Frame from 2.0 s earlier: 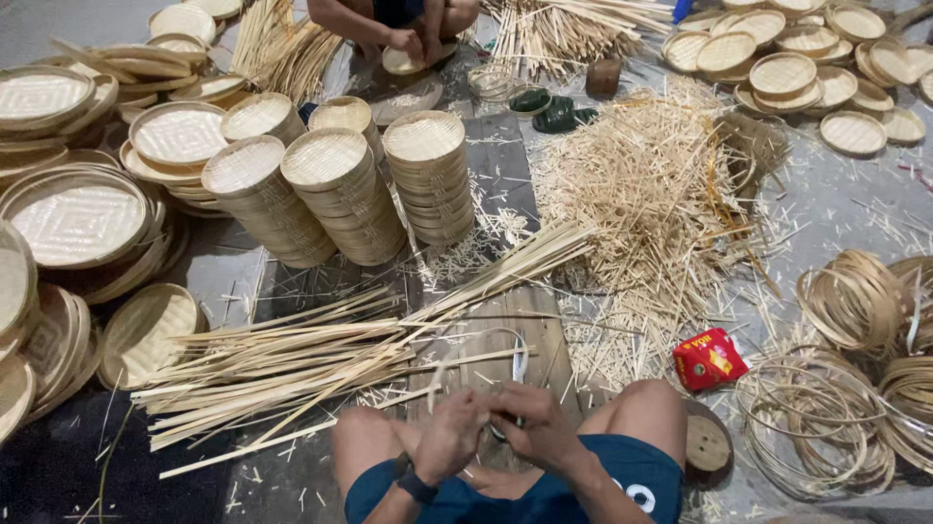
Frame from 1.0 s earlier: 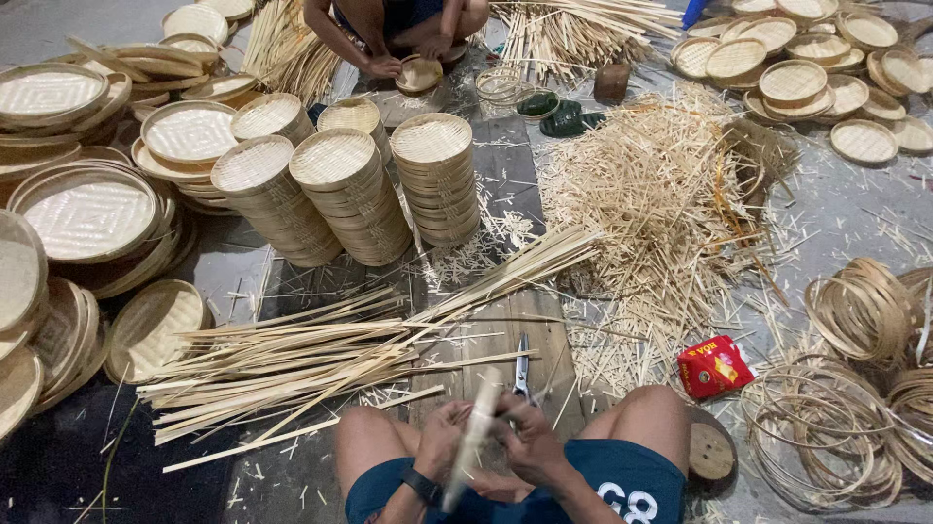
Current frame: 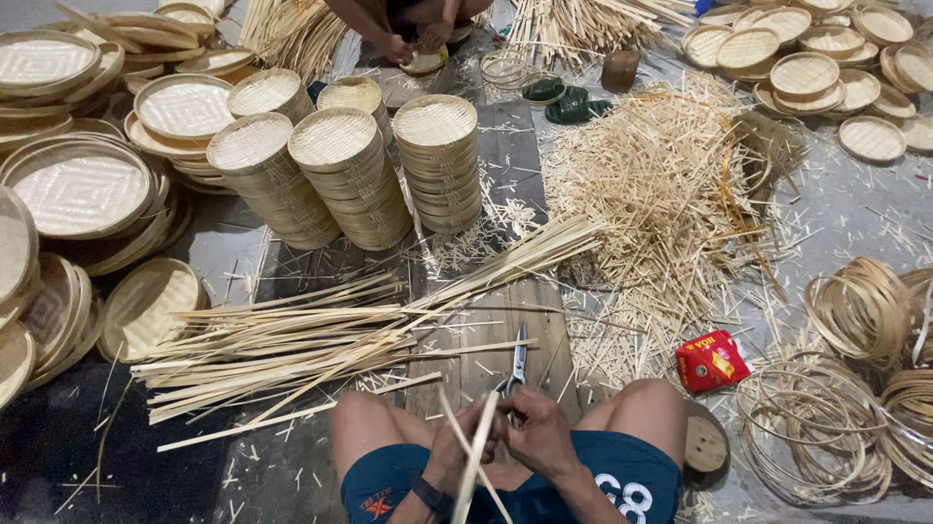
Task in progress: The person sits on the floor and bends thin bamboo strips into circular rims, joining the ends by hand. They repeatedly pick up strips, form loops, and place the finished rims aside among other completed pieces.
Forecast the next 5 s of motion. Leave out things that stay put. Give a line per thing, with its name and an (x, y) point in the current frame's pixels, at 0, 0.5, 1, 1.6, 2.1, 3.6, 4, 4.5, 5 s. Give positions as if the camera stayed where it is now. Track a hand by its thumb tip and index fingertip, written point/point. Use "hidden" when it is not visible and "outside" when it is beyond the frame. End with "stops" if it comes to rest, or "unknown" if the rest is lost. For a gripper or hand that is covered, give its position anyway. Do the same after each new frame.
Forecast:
bamboo rim strip: (475, 454) (456, 446) (521, 460) (531, 462) (486, 371) (491, 507) (517, 413) (519, 408) (501, 348)
left hand: (478, 397)/(502, 412) (484, 406)/(496, 423) (483, 410)/(486, 415) (488, 436)/(494, 424) (508, 435)/(511, 426) (489, 377)/(495, 432) (468, 352)/(473, 380) (470, 346)/(468, 373) (430, 336)/(440, 367)
right hand: (493, 417)/(497, 410) (506, 412)/(510, 405) (522, 425)/(518, 409) (502, 462)/(513, 478) (513, 456)/(517, 471) (498, 439)/(503, 429) (557, 348)/(539, 370) (558, 338)/(542, 358) (582, 346)/(554, 367)

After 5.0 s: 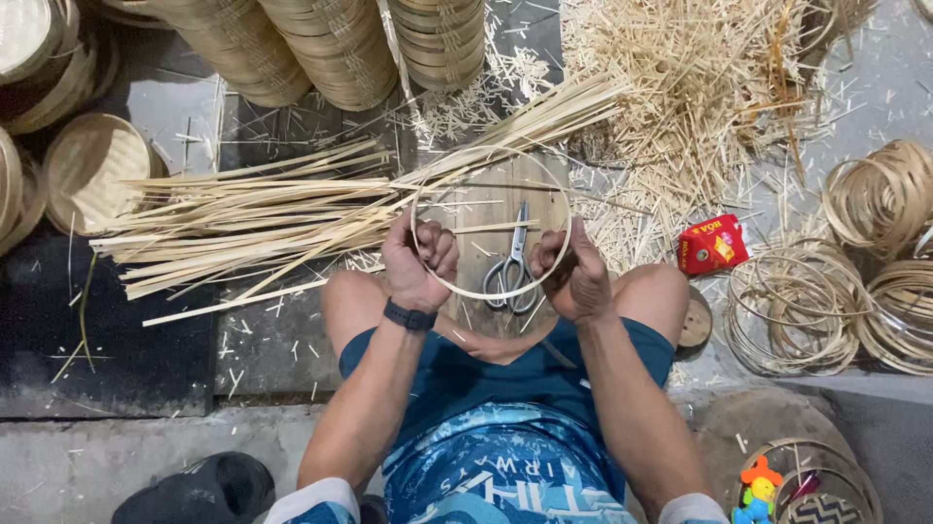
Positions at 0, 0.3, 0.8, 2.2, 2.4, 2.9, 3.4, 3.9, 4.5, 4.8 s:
bamboo rim strip: (490, 223) (498, 247) (488, 267) hidden hidden hidden hidden hidden hidden hidden
bamboo rim strip: hidden hidden hidden (367, 211) (454, 237) (446, 264) (523, 258) (500, 344) (498, 353) (494, 357)
short thin bamboo tie: hidden hidden hidden hidden hidden hidden (715, 266) (652, 299) (575, 338) (536, 357)
left hand: (405, 208)/(418, 243) (419, 204)/(425, 246) (418, 221)/(423, 253) (368, 216)/(368, 208) (433, 249)/(443, 238) (431, 278)/(435, 268) (307, 298)/(307, 289) (379, 263)/(387, 286) (463, 294)/(464, 307) (484, 310)/(491, 324)
right hand: (584, 222)/(550, 245) (578, 210)/(556, 239) (543, 225)/(531, 230) (537, 264)/(526, 264) (550, 247)/(551, 229) (613, 235)/(604, 234) (702, 235)/(709, 214) (610, 254)/(588, 272) (521, 323)/(521, 301) (533, 339)/(504, 322)

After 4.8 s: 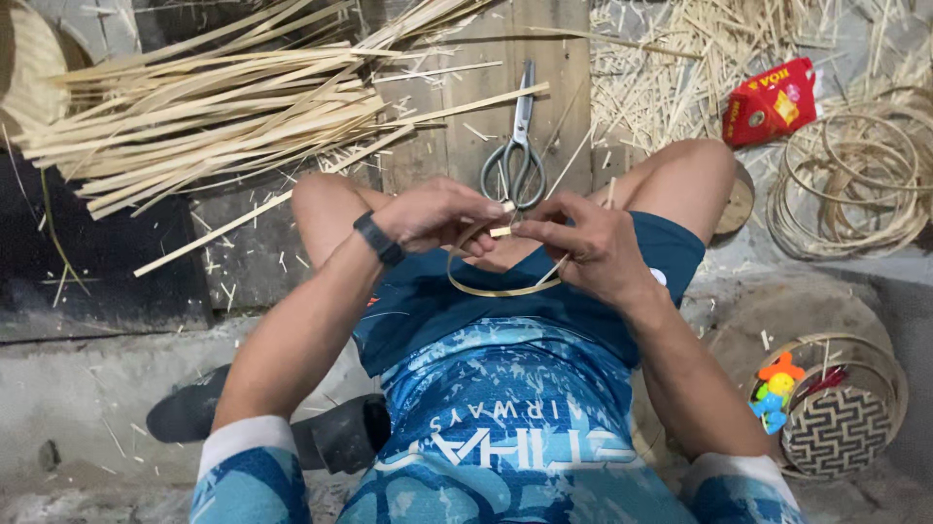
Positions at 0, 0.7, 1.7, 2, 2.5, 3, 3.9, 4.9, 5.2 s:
bamboo rim strip: (506, 265) (511, 270) (543, 195) (542, 162) (567, 195) (493, 162) (490, 165) (479, 172) (592, 256)
short thin bamboo tie: (555, 268) (571, 253) (537, 195) (535, 202) hidden hidden hidden hidden hidden
left hand: (493, 207)/(503, 222) (521, 237)/(521, 248) (495, 189)/(514, 199) (506, 209)/(519, 204) (519, 227)/(530, 234) (512, 228)/(522, 221) (492, 222)/(500, 208) (467, 202)/(474, 205) (525, 260)/(534, 262)
right hand: (553, 243)/(517, 227) (537, 245)/(537, 228) (554, 206)/(562, 209) (549, 208)/(556, 214) (550, 204)/(543, 199) (526, 209)/(529, 194) (507, 214)/(504, 197) (492, 249)/(492, 241) (497, 212)/(500, 215)

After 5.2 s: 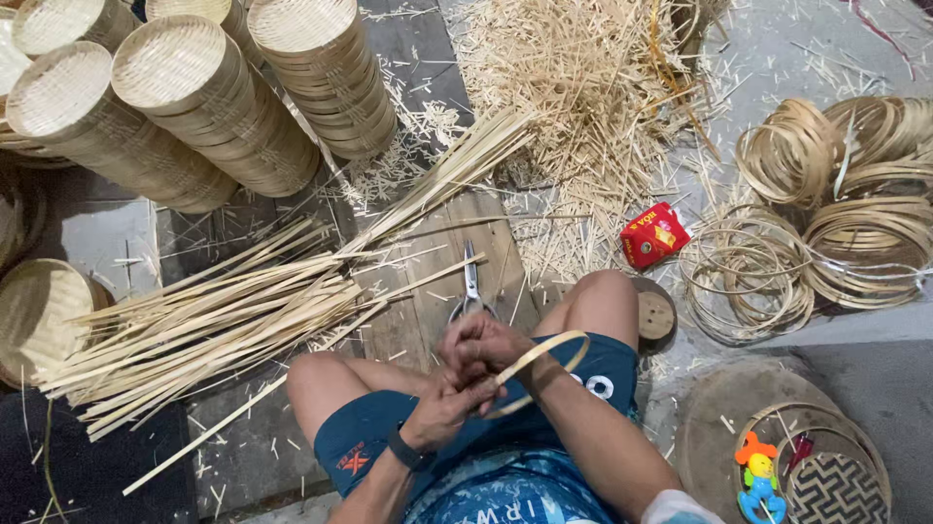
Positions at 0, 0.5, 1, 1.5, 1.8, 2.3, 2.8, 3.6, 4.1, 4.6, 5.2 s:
bamboo rim strip: (536, 371) (443, 293) (508, 308) (469, 356) (446, 360) (480, 365) (505, 338) (451, 292) (478, 389) (499, 430) (467, 317)
left hand: (486, 386)/(494, 387) (439, 333)/(442, 320) (463, 335)/(449, 314) (451, 323)/(456, 318) (458, 323)/(465, 318) (450, 310)/(446, 325) (476, 357)/(474, 346) (464, 361)/(464, 354) (443, 353)/(453, 355) (451, 321)/(462, 367) (403, 279)/(408, 301)
right hand: (453, 349)/(457, 352) (468, 346)/(458, 339) (453, 326)/(447, 325) (455, 332)/(452, 323) (467, 312)/(471, 303) (474, 316)/(474, 305) (488, 350)/(490, 371) (525, 383)/(513, 410) (485, 355)/(475, 335) (462, 373)/(468, 365) (526, 271)/(515, 294)

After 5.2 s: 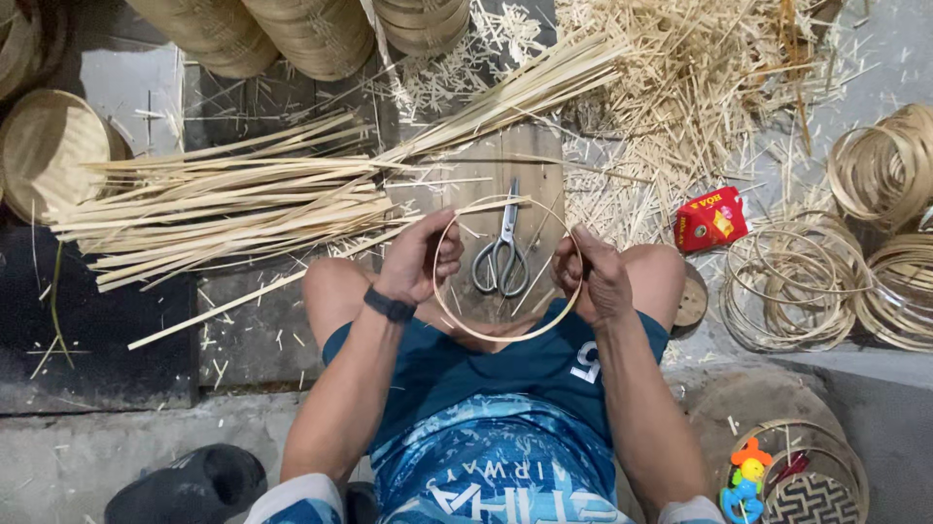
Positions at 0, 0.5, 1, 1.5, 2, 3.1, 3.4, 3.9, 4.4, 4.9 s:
bamboo rim strip: (507, 268) (488, 241) hidden hidden hidden hidden hidden hidden hidden hidden
bamboo rim strip: hidden hidden hidden hidden (334, 212) (337, 209) (401, 226) (559, 269) (513, 381) (509, 366)
short thin bamboo tie: hidden hidden hidden hidden hidden hidden hidden (833, 290) (704, 316) (601, 336)
left hand: (444, 209)/(446, 235) (421, 195)/(420, 226) (388, 234)/(379, 220) (368, 224)/(367, 226) (350, 192)/(350, 188) (429, 195)/(430, 189) (486, 229)/(488, 214) (323, 234)/(318, 224) (394, 259)/(393, 279) (465, 280)/(458, 295)
right hand: (587, 231)/(566, 255) (571, 225)/(544, 229) (622, 81)/(602, 65) (540, 266)/(531, 261) (537, 273)/(525, 271) (535, 262)/(530, 246) (584, 229)/(580, 217) (793, 258)/(834, 223) (620, 281)/(621, 307) (558, 269)/(573, 292)

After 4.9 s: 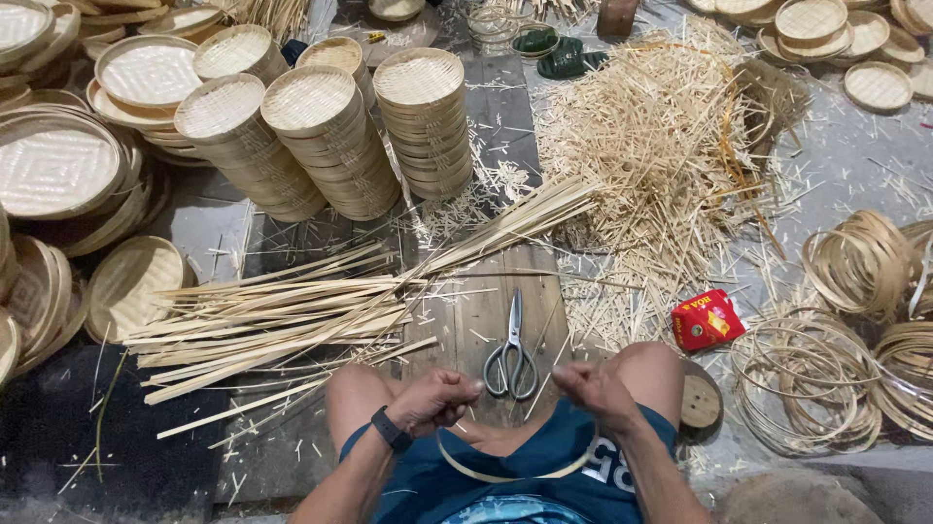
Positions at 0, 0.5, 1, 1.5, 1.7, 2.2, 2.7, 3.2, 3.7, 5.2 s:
bamboo rim strip: (518, 469) (507, 447) (509, 459) (495, 468) (506, 452) (520, 427) (507, 295) (515, 300) (506, 286) (594, 436)
short thin bamboo tie: (591, 419) (520, 444) (549, 431) (523, 466) (535, 452) (529, 411) (522, 368) (515, 323) (510, 333) hidden
left hand: (475, 382)/(469, 396) (490, 392)/(494, 407) (503, 418)/(507, 429) (502, 442)/(497, 453) (504, 420)/(503, 435) (495, 378)/(497, 393) (430, 290)/(438, 298) (462, 308)/(480, 317) (486, 328)/(499, 324) (561, 438)/(567, 443)
right hand: (555, 371)/(572, 394) (541, 422)/(503, 403) (530, 430)/(525, 404) (507, 455)/(513, 441) (520, 433)/(531, 414) (559, 372)/(563, 388) (588, 347)/(578, 350) (531, 337)/(532, 329) (527, 341)/(529, 339) (508, 371)/(505, 378)

